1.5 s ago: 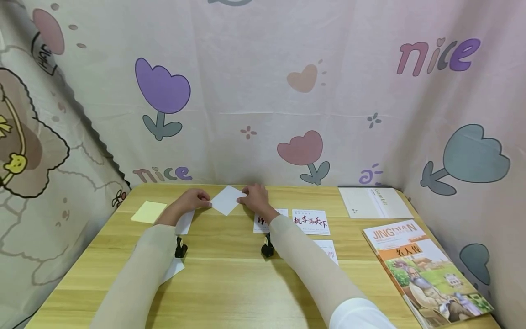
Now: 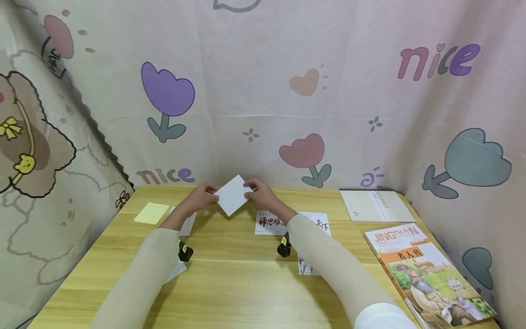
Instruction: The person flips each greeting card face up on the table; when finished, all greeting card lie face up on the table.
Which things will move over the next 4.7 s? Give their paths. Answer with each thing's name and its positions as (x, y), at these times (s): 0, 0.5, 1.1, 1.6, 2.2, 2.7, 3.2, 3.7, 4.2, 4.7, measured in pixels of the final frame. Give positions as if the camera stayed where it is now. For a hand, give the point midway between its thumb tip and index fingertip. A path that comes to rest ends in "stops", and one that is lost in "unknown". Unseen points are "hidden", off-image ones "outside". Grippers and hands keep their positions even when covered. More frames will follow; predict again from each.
sunflower greeting card: (233, 196) (248, 206) (271, 219) (274, 213) (271, 223) (272, 237) (271, 255) stops
left hand: (211, 196) (226, 201) (245, 213) (259, 223) (250, 215) (252, 226) (251, 243) (253, 245) (253, 246) (251, 241)
right hand: (238, 191) (258, 206) (283, 221) (288, 212) (287, 214) (284, 223) (280, 242) stops

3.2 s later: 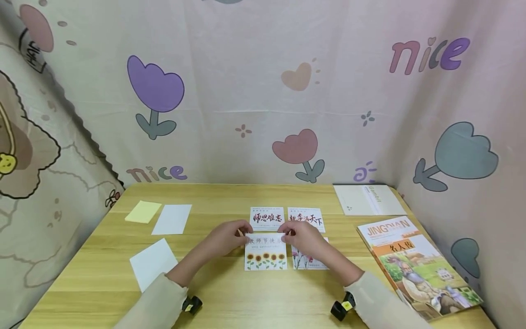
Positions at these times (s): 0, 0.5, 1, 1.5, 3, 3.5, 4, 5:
left hand: (245, 240) (247, 242) (247, 243) (245, 238) (124, 257) (125, 259) (125, 261) (128, 263)
right hand: (275, 239) (277, 240) (275, 241) (275, 239) (152, 242) (152, 243) stops

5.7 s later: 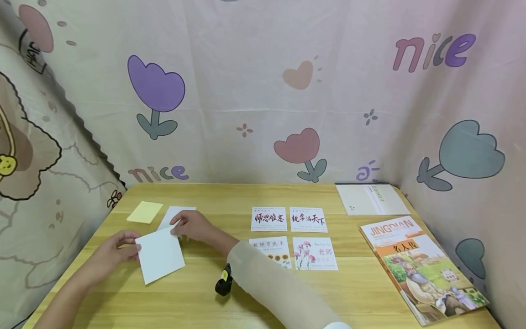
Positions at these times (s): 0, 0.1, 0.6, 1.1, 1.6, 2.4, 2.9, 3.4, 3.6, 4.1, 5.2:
plum blossom greeting card: (160, 255) (162, 252) (186, 243) (226, 242) (252, 236) (273, 207) (269, 217) (262, 221) (252, 220) (231, 218) (228, 217)
left hand: (132, 244) (134, 240) (165, 222) (216, 218) (248, 212) (259, 225) (248, 214) (239, 209) (232, 207) (211, 205) (210, 208)
right hand: (162, 232) (164, 228) (191, 225) (234, 227) (261, 224) (283, 201) (280, 204) (273, 207) (264, 208) (239, 206) (235, 208)

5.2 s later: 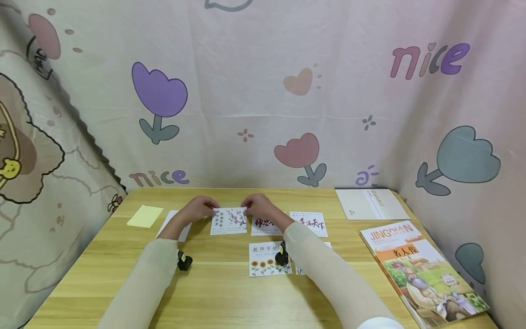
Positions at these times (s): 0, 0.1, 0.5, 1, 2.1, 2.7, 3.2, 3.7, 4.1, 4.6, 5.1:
left hand: (210, 211) (210, 212) (210, 214) (199, 208) (148, 238) (148, 241) (150, 241) (150, 240) stops
right hand: (235, 212) (235, 212) (236, 214) (229, 209) (187, 214) (185, 216) stops

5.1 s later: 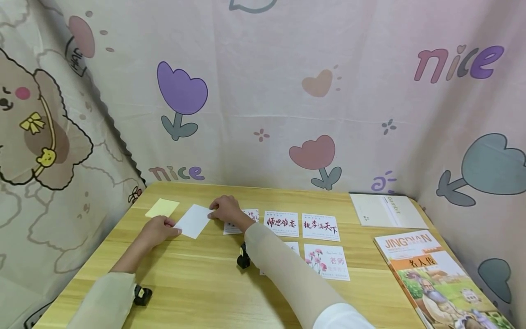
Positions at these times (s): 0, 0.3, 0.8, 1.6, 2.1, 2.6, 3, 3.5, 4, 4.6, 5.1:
pink carnation greeting card: (194, 221) (193, 220) (194, 217) (227, 206) (272, 210) (284, 214) (284, 212) (295, 205) (296, 205) (290, 219) (273, 228)
left hand: (168, 230) (168, 230) (168, 223) (201, 202) (249, 197) (262, 202) (261, 203) (265, 207) (276, 217) (269, 209) (252, 212)
right hand: (201, 213) (201, 213) (202, 211) (234, 205) (279, 215) (294, 219) (296, 224) (306, 212) (310, 206) (306, 211) (288, 218)

